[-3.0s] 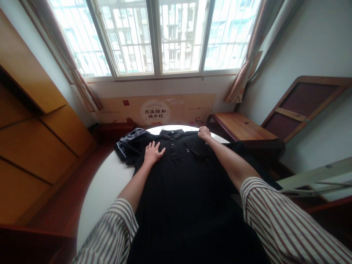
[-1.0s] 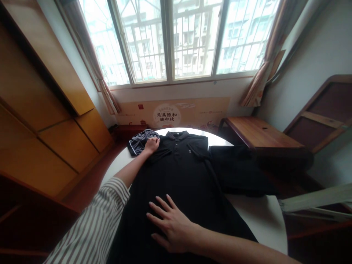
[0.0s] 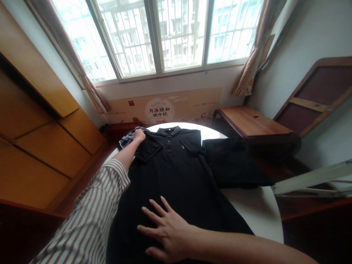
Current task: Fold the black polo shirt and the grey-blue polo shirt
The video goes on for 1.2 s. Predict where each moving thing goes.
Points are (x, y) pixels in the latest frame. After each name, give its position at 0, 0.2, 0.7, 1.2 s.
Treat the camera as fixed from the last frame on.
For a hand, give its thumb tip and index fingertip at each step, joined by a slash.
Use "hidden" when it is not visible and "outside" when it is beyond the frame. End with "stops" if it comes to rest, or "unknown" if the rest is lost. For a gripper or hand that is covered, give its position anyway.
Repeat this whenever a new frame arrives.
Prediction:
black polo shirt: (172, 183) (170, 185) (171, 192) (170, 201)
left hand: (143, 132)/(142, 132) (154, 138)/(155, 135) (162, 149)/(160, 143) outside
right hand: (147, 255)/(136, 226) outside/(135, 231) outside/(151, 252) outside

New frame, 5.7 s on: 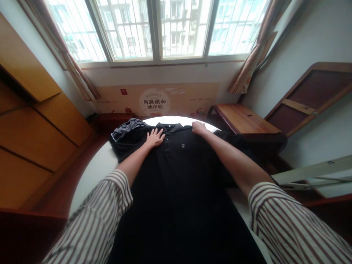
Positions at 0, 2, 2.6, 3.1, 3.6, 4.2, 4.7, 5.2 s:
black polo shirt: (175, 183) (165, 208) (165, 198) (165, 198) (166, 200) (169, 183) (170, 184) (168, 187)
left hand: (165, 135)/(162, 130) outside (120, 230)/(126, 205) outside outside (159, 139)/(162, 136) (168, 139)/(165, 134) (168, 139)/(165, 133)
right hand: (186, 127)/(187, 123) (217, 231)/(208, 215) outside/(189, 245) outside outside (200, 131)/(202, 128) (200, 125)/(200, 122) (229, 215)/(235, 220)

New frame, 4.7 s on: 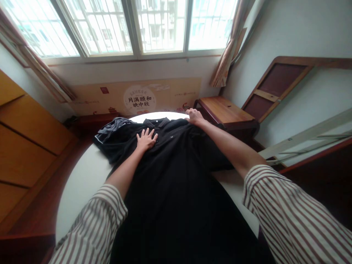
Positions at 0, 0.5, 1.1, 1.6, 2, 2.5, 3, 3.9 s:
black polo shirt: (164, 177) (161, 180) (161, 183) (159, 189) (163, 185) (160, 191) (165, 179) (166, 180)
left hand: (157, 135)/(153, 129) (157, 135)/(153, 129) (157, 135)/(153, 129) (155, 159)/(158, 157) outside (107, 218)/(109, 218) (109, 147)/(102, 147) (150, 146)/(145, 139)
right hand: (186, 117)/(186, 114) (216, 194)/(221, 196) (210, 183)/(214, 189) (230, 256)/(220, 233) outside/(238, 253) (225, 224)/(219, 235) outside/(106, 228) outside/(107, 233)

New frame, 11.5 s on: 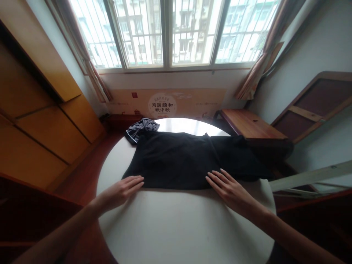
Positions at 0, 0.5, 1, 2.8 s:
black polo shirt: (173, 161) (176, 171) (169, 200) (195, 189)
left hand: (133, 189)/(145, 185) (122, 182)/(136, 178) (113, 141)/(119, 138) (232, 233)/(217, 184)
right hand: (220, 188)/(206, 180) (235, 186)/(217, 178) unknown

